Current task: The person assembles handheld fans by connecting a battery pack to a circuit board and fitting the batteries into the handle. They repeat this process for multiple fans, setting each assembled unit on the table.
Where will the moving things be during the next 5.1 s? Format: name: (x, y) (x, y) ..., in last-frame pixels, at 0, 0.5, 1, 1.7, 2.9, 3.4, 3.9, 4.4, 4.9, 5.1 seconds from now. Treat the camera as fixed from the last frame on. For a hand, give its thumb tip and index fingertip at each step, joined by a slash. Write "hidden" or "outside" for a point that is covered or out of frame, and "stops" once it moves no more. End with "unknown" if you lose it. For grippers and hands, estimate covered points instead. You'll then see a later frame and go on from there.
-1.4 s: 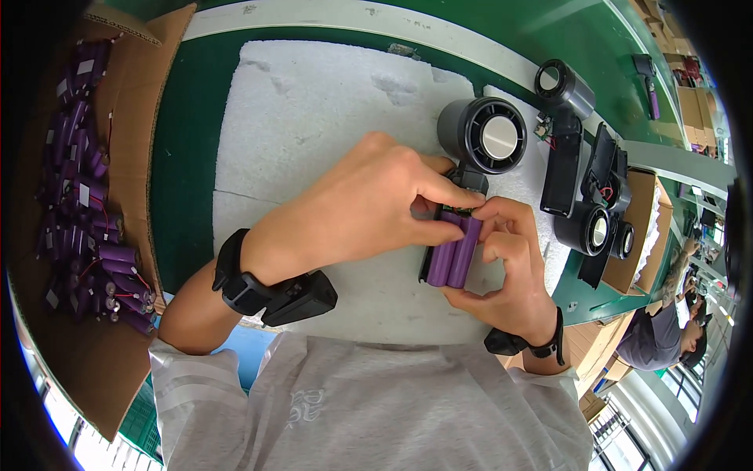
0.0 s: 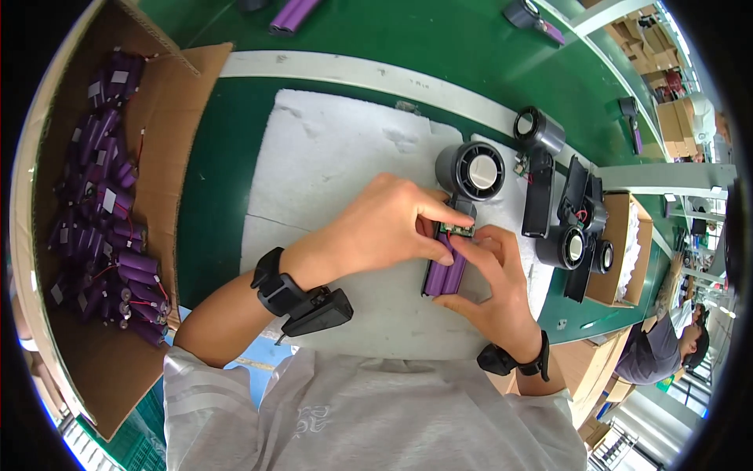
black handheld fan with purple batteries fitted: (461, 218) outside stops
black handheld fan with open handle and circuit board: (540, 165) (540, 165) (522, 169) (452, 198) (460, 206) stops
purple battery pack with red wire: hidden hidden hidden hidden (495, 238) (487, 252) (470, 250) (495, 256) (494, 263) (496, 262)
left hand: (442, 259)/(465, 222) (420, 160)/(431, 108) (317, 70)/(307, 47) (145, 133)/(138, 133) (425, 226)/(436, 210) (431, 234)/(441, 220) (421, 238)/(443, 231) (417, 231)/(437, 224) (435, 240)/(436, 231) (443, 232)/(433, 230)
right hand: (441, 302)/(453, 243) (477, 182)/(504, 133) (542, 208)/(540, 178) (457, 236)/(462, 207) (470, 245)/(486, 206) (458, 245)/(478, 235) (451, 243)/(464, 238) (451, 253)/(475, 215) (466, 240)/(469, 223) (465, 240)/(465, 223)

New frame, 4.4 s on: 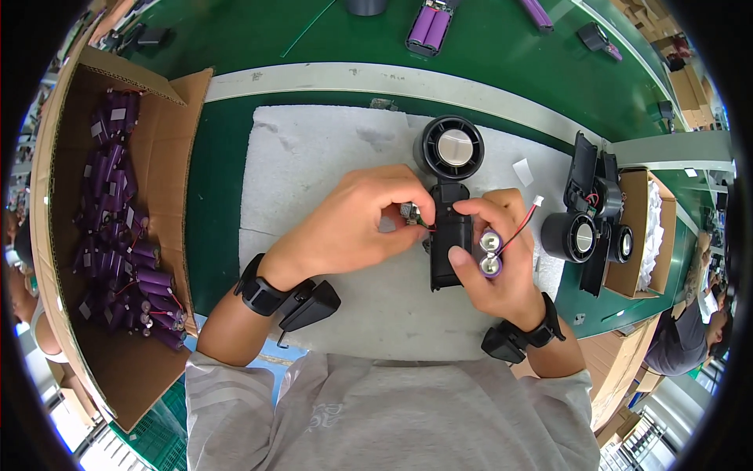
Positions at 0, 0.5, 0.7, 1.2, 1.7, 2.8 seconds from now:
left hand: (405, 231)/(424, 222) (424, 239)/(424, 230) (431, 230)/(422, 228) (429, 227)/(426, 226) (427, 236)/(433, 216) (425, 237)/(435, 200)
right hand: (443, 251)/(464, 210) (460, 237)/(459, 219) (459, 237)/(453, 220) (447, 243)/(446, 224) (449, 237)/(447, 222) (457, 232)/(451, 219)

